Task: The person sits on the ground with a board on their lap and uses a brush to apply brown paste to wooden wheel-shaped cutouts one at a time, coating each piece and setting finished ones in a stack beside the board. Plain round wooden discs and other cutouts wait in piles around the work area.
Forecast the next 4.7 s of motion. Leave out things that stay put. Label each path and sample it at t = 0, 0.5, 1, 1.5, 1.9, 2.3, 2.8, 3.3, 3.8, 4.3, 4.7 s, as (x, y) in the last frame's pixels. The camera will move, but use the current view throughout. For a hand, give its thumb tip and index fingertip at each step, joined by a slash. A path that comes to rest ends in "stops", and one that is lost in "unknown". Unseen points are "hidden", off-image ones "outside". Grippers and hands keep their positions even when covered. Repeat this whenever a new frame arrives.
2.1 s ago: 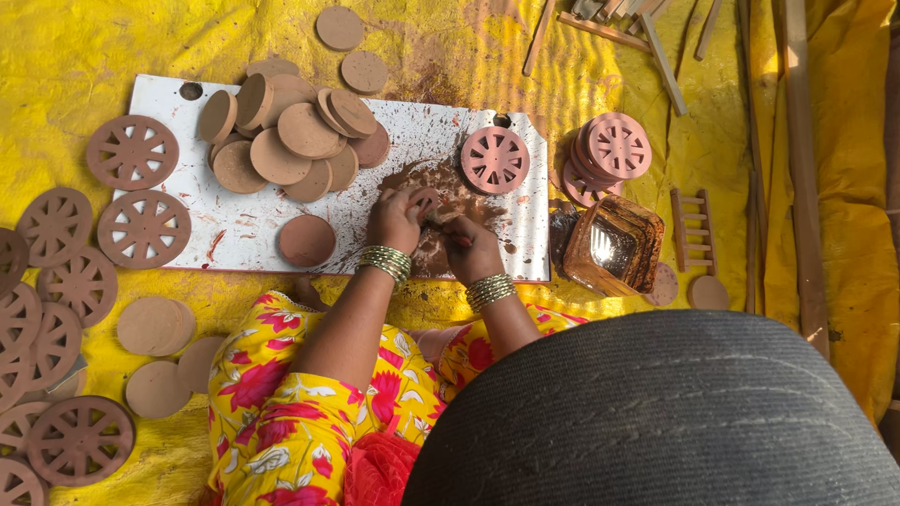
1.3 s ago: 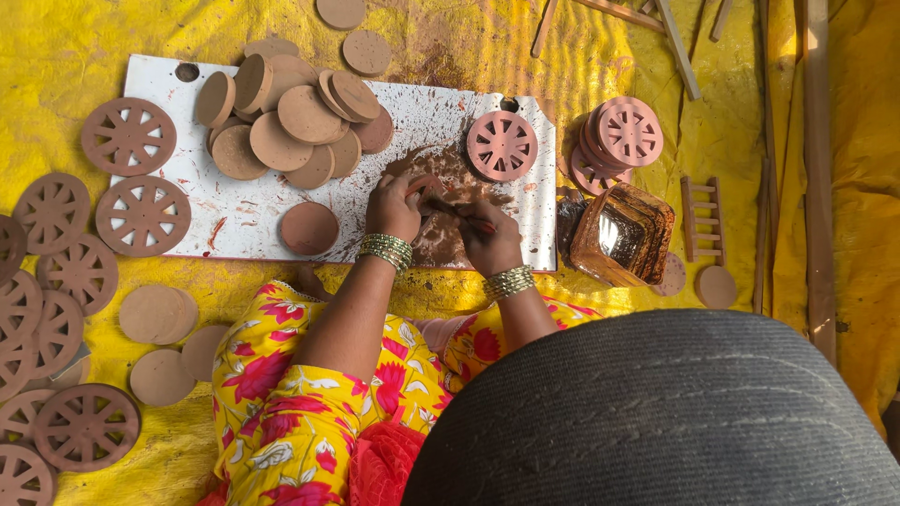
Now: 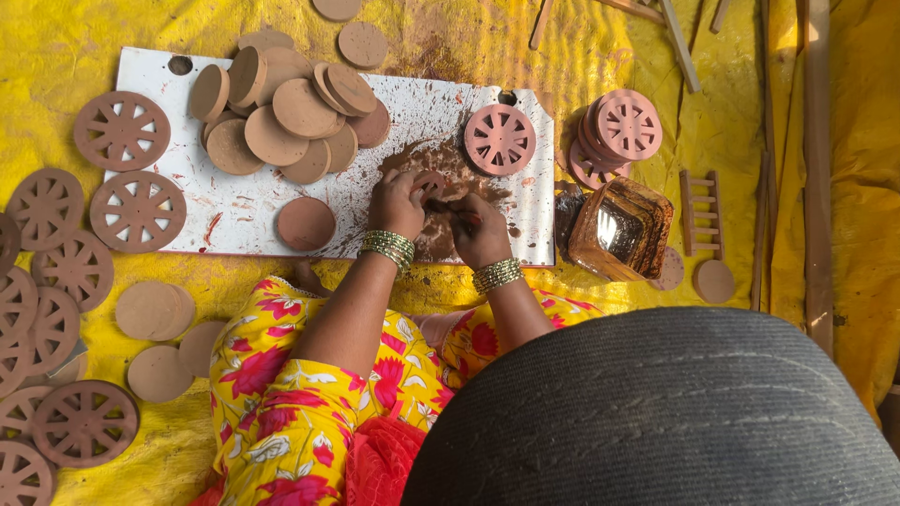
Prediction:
brown spoked wooden wheel: (420, 194) (412, 191) (405, 198) (402, 197) (403, 198) (399, 199) (397, 197) (411, 180) (412, 192) (410, 191) (418, 192)
red-handled paintbrush: (454, 211) (454, 209) (461, 200) (421, 257) (443, 219) (446, 220) (432, 231) (437, 218) (454, 205) (434, 229) (470, 193)
left hand: (415, 192)/(415, 174) (407, 186)/(403, 167) (392, 177)/(391, 169) (374, 164)/(380, 169) (377, 164)/(384, 169) (369, 162)/(377, 164) (369, 165)/(377, 169) (389, 167)/(365, 145) (389, 174)/(376, 158) (386, 162)/(392, 153) (405, 183)/(405, 156)
right hand: (452, 218)/(458, 208) (452, 215)/(458, 207) (460, 208)/(464, 202) (409, 252)/(415, 246) (434, 219)/(438, 209) (442, 224)/(444, 217) (425, 238)/(427, 232) (434, 223)/(436, 209) (458, 198)/(461, 198) (424, 232)/(428, 229) (485, 187)/(487, 188)

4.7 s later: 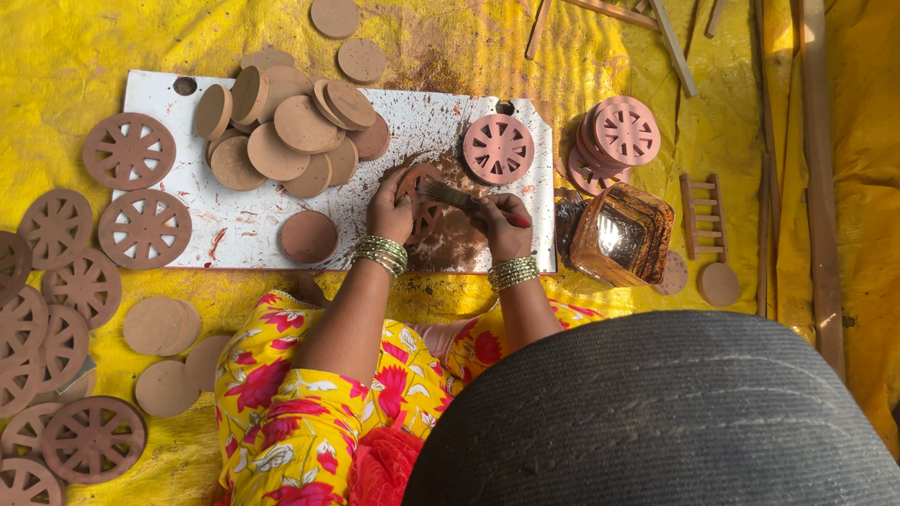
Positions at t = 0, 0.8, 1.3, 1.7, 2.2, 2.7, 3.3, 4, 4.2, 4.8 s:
brown spoked wooden wheel: (419, 202) (412, 207) (417, 210) (414, 209) (415, 207) (420, 202) (413, 224) (403, 208) (403, 205) (401, 216)
red-handled paintbrush: (471, 202) (460, 211) (465, 208) (458, 212) (468, 218) (474, 227) (455, 237) (456, 231) (428, 241) (437, 214)
left hand: (406, 194)/(406, 167) (403, 198)/(399, 173) (412, 197)/(413, 175) (407, 199)/(411, 174) (404, 197)/(404, 177) (409, 200)/(409, 177) (405, 207)/(399, 198) (379, 198)/(385, 182) (385, 182)/(385, 187) (383, 191)/(383, 183)
right hand: (485, 195)/(488, 197) (453, 210)/(457, 206) (459, 208)/(462, 202) (457, 217)/(459, 208) (465, 220)/(467, 213) (470, 224)/(472, 221) (453, 232)/(455, 228) (451, 229)/(453, 224) (426, 240)/(429, 232) (429, 221)/(431, 206)

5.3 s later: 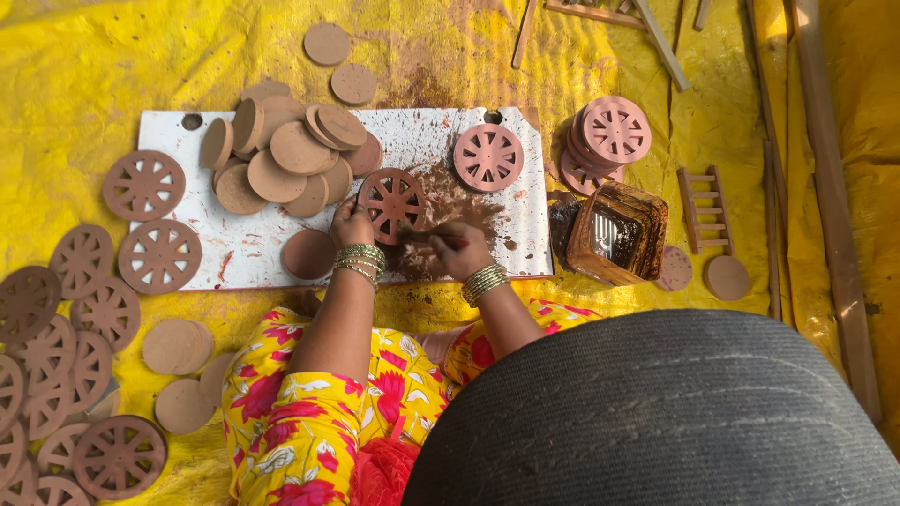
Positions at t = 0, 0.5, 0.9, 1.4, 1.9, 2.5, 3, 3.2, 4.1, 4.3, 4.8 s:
brown spoked wooden wheel: (391, 205) (394, 219) (394, 219) (414, 230) (417, 227) (420, 232) (419, 231) (421, 231) (399, 225) (404, 230) (393, 211)
red-handled paintbrush: (432, 236) (454, 215) (428, 238) (436, 226) (436, 226) (460, 214) (461, 216) (449, 221) (416, 270) (459, 224) (425, 260)
left hand: (359, 197)/(362, 187) (362, 186)/(367, 178) (360, 192)/(373, 187) (408, 222)/(413, 193) (408, 220)/(411, 191) (415, 222)/(417, 196) (412, 220)/(413, 192) (422, 220)/(414, 199) (366, 192)/(371, 194) (386, 202)/(386, 202) (378, 190)/(378, 185)
right hand: (432, 242)/(430, 234) (451, 213)/(453, 205) (421, 238)/(420, 231) (431, 227)/(432, 217) (432, 226)/(433, 221) (460, 207)/(454, 209) (460, 208)/(458, 208) (447, 215)/(445, 215) (412, 272)/(401, 261) (456, 228)/(450, 220) (422, 265)/(413, 255)

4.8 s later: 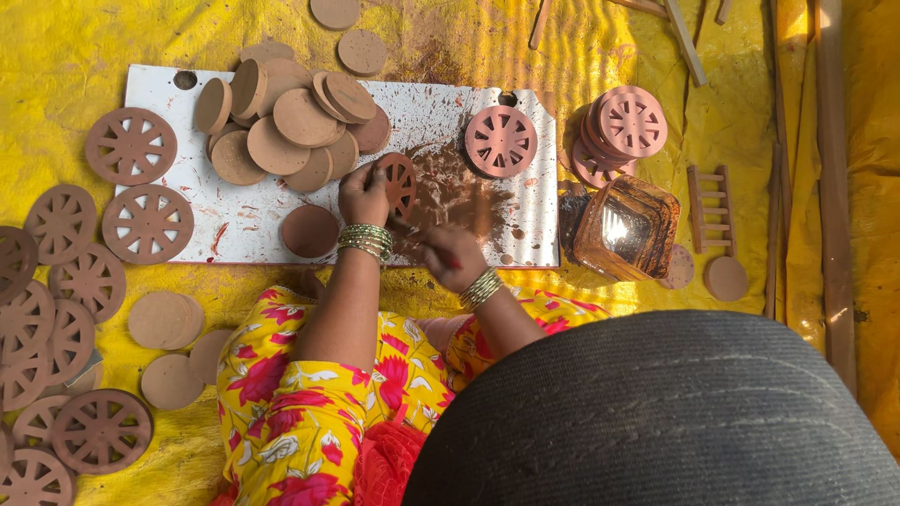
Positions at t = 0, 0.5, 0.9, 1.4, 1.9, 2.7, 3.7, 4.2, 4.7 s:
brown spoked wooden wheel: (394, 190) (406, 198) (409, 202) (408, 199) (415, 199) (408, 193) (414, 209) (410, 201) (406, 192)
red-handled paintbrush: (426, 243) (445, 215) (458, 212) (460, 209) (463, 217) (429, 231) (419, 259) (421, 251) (417, 251)
left hand: (379, 167)/(379, 162) (396, 174)/(396, 169) (401, 177)/(396, 173) (400, 177)/(398, 171) (404, 179)/(402, 172) (392, 179)/(387, 170) (400, 176)/(404, 180) (391, 170)/(393, 174) (387, 166)/(387, 171)
right hand: (423, 249)/(414, 238) (444, 224)/(435, 213) (459, 214)/(464, 204) (458, 214)/(459, 210) (462, 214)/(465, 212) (423, 242)/(423, 221) (411, 259)/(414, 253) stops

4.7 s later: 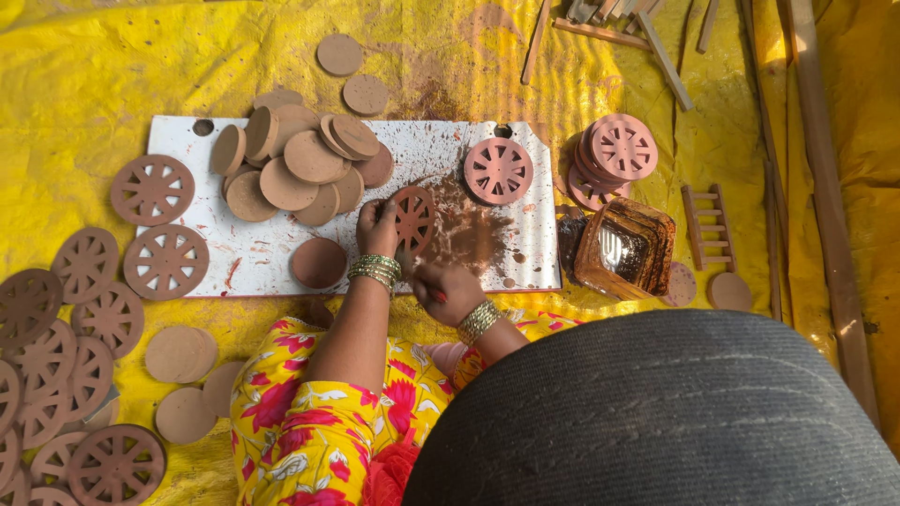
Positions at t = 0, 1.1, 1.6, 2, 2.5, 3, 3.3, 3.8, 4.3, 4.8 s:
brown spoked wooden wheel: (411, 222) (414, 212) (412, 228) (415, 229) (417, 229) (421, 228) (421, 234) (427, 231) stops
red-handled paintbrush: (422, 278) (446, 234) (454, 229) (466, 233) (459, 236) (463, 243) (429, 262) (474, 221) stops
left hand: (391, 197)/(392, 203) (390, 201)/(370, 180) (391, 196)/(387, 191) (386, 196)/(393, 201) (388, 199)/(391, 197) (396, 200)/(393, 193) (399, 200)/(401, 197) (416, 214)/(417, 189) (415, 214)/(417, 193) (419, 205)/(419, 197)
right hand: (414, 285)/(413, 279) (444, 241)/(442, 232) (457, 231)/(455, 228) (467, 228)/(459, 227) (458, 238)/(453, 234) (461, 247)/(457, 242) (430, 269)/(427, 259) (495, 204)/(479, 207) (484, 213)/(476, 217) (472, 222)/(467, 220)

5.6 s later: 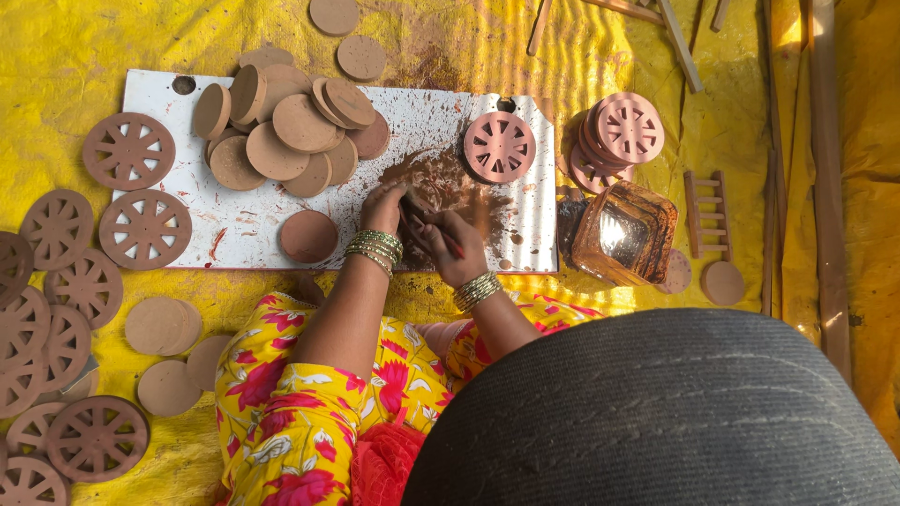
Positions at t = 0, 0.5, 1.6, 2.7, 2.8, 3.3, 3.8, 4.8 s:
brown spoked wooden wheel: (405, 222) (418, 220) (397, 207) (403, 206) (403, 205) (425, 186) (238, 209) (57, 208)
red-handled paintbrush: (433, 229) (473, 214) (429, 228) (459, 215) (449, 220) (477, 212) (499, 223) (536, 242)
left hand: (401, 183)/(405, 180) (409, 193)/(407, 172) (382, 178)/(363, 154) (399, 182)/(396, 169) (398, 184)/(391, 172) (419, 159)/(412, 159) (219, 197)/(230, 178) (59, 211)/(20, 211)
right hand: (430, 230)/(429, 224) (475, 204)/(473, 210) (424, 229)/(423, 227) (459, 206)/(458, 209) (449, 211)/(449, 207) (471, 195)/(473, 198) (504, 198)/(505, 201) (544, 248)/(544, 246)

